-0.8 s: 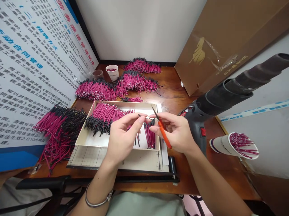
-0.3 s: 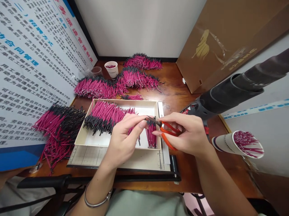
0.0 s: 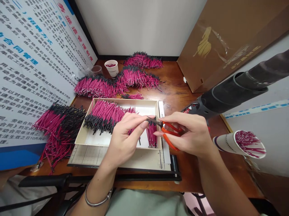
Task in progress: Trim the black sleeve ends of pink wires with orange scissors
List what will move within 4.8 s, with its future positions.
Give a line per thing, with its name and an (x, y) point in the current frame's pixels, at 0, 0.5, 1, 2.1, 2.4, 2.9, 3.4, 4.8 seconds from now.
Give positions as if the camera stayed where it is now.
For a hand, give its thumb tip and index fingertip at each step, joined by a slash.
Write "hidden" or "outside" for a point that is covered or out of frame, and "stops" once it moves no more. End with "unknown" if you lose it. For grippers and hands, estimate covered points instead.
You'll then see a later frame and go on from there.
orange-handled scissors: (166, 129) (166, 130) (166, 131) (166, 132) (165, 131) (166, 132) (166, 133) (220, 146)
single pink wire with black sleeve: (152, 120) (152, 121) (153, 122) (154, 123) (153, 122) (153, 122) (153, 123) (203, 138)
left hand: (147, 121)/(157, 118) (149, 123)/(157, 120) (148, 124)/(155, 127) (148, 124)/(154, 123) (148, 124)/(154, 123) (149, 125)/(154, 124) (148, 125)/(153, 125) (143, 150)/(140, 146)
right hand: (154, 129)/(157, 126) (155, 131)/(158, 125) (152, 134)/(159, 127) (153, 136)/(160, 128) (152, 135)/(159, 128) (153, 135)/(158, 128) (152, 137)/(158, 130) (194, 139)/(204, 132)

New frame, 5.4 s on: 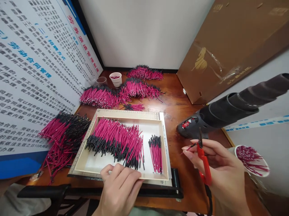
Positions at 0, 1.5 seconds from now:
orange-handled scissors: (202, 158) (172, 145)
shallow cardboard tray of wires: (124, 147) (123, 133)
left hand: (141, 174)/(142, 177) (139, 154)/(141, 156)
right hand: (184, 150)/(190, 142) (174, 145)/(171, 141)

